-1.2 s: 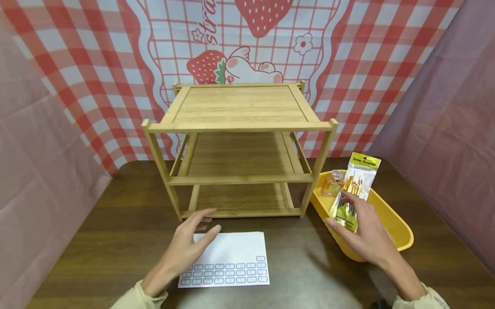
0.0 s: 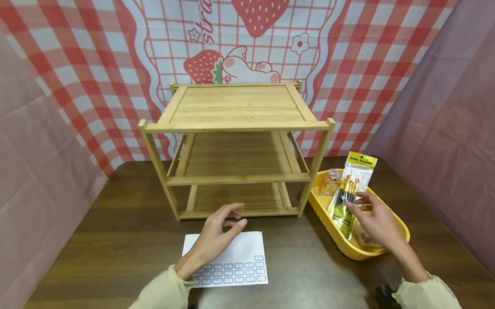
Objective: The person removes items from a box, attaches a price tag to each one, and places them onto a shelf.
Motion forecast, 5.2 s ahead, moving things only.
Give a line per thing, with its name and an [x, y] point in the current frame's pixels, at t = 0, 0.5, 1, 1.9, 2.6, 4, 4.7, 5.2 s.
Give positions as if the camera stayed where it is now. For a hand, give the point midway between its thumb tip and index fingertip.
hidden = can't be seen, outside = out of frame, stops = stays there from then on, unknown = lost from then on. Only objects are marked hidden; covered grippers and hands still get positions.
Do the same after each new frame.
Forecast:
left hand: [250, 213] [266, 214] [277, 215] [292, 218] [300, 218] [317, 218] [321, 215] [325, 216]
right hand: [353, 199] [358, 199] [362, 199] [364, 199] [363, 200] [358, 199] stops

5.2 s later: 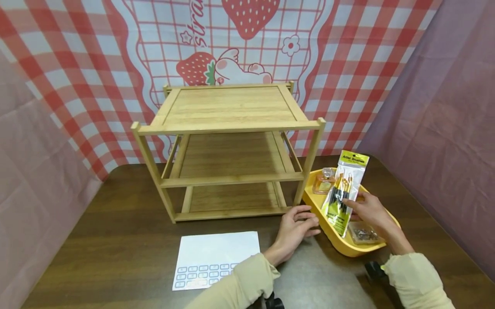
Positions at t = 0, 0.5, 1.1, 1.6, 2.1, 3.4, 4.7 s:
pack of artist brushes: [344, 192] [344, 192] [344, 192] [344, 192] [345, 192] [349, 190] [356, 179]
right hand: [351, 198] [350, 198] [351, 198] [352, 198] [352, 198] [357, 194] [363, 184]

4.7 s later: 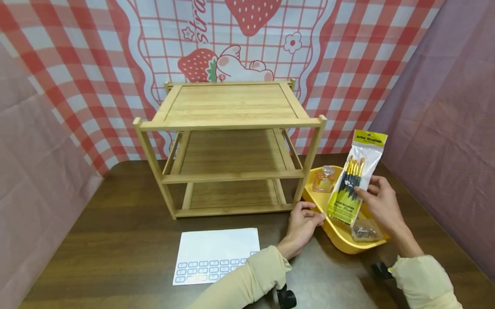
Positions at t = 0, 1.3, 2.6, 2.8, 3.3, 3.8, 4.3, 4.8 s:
pack of artist brushes: [356, 178] [356, 177] [335, 190] [331, 192] [325, 200] [317, 209] [304, 220] [295, 228]
left hand: [325, 210] [320, 210] [285, 209] [276, 208] [256, 207] [242, 208] [232, 209] [223, 210]
right hand: [363, 183] [362, 185] [344, 201] [340, 203] [334, 210] [326, 218] [315, 226] [306, 231]

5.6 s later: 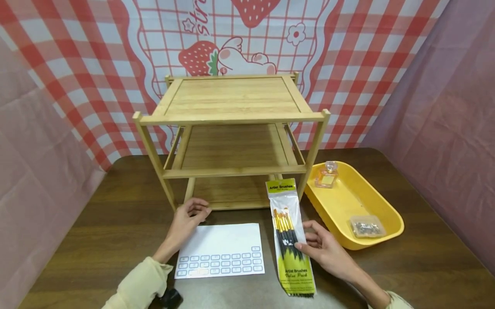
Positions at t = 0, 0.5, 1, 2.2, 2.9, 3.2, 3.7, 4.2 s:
pack of artist brushes: [289, 236] [288, 240] [288, 243] [288, 246] stops
left hand: [215, 206] [212, 205] [209, 205] [207, 206] [202, 209] [200, 213] [196, 218] [196, 222]
right hand: [300, 236] [299, 238] [298, 241] [297, 243] [299, 231] [288, 232] [277, 228] [269, 226]

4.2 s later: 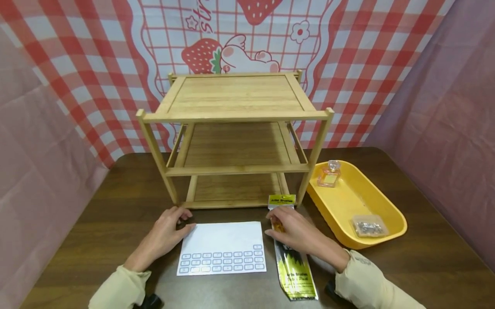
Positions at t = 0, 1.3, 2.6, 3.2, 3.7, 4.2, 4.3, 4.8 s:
right hand: [271, 225] [259, 224] [259, 226] [259, 222] [259, 218] [260, 216] stops

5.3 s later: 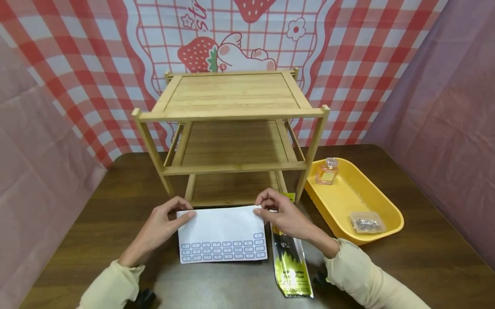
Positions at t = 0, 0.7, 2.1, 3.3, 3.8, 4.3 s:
left hand: [199, 210] [233, 212] [244, 212] [245, 208] stops
right hand: [261, 208] [256, 204] [254, 216] [251, 219] stops

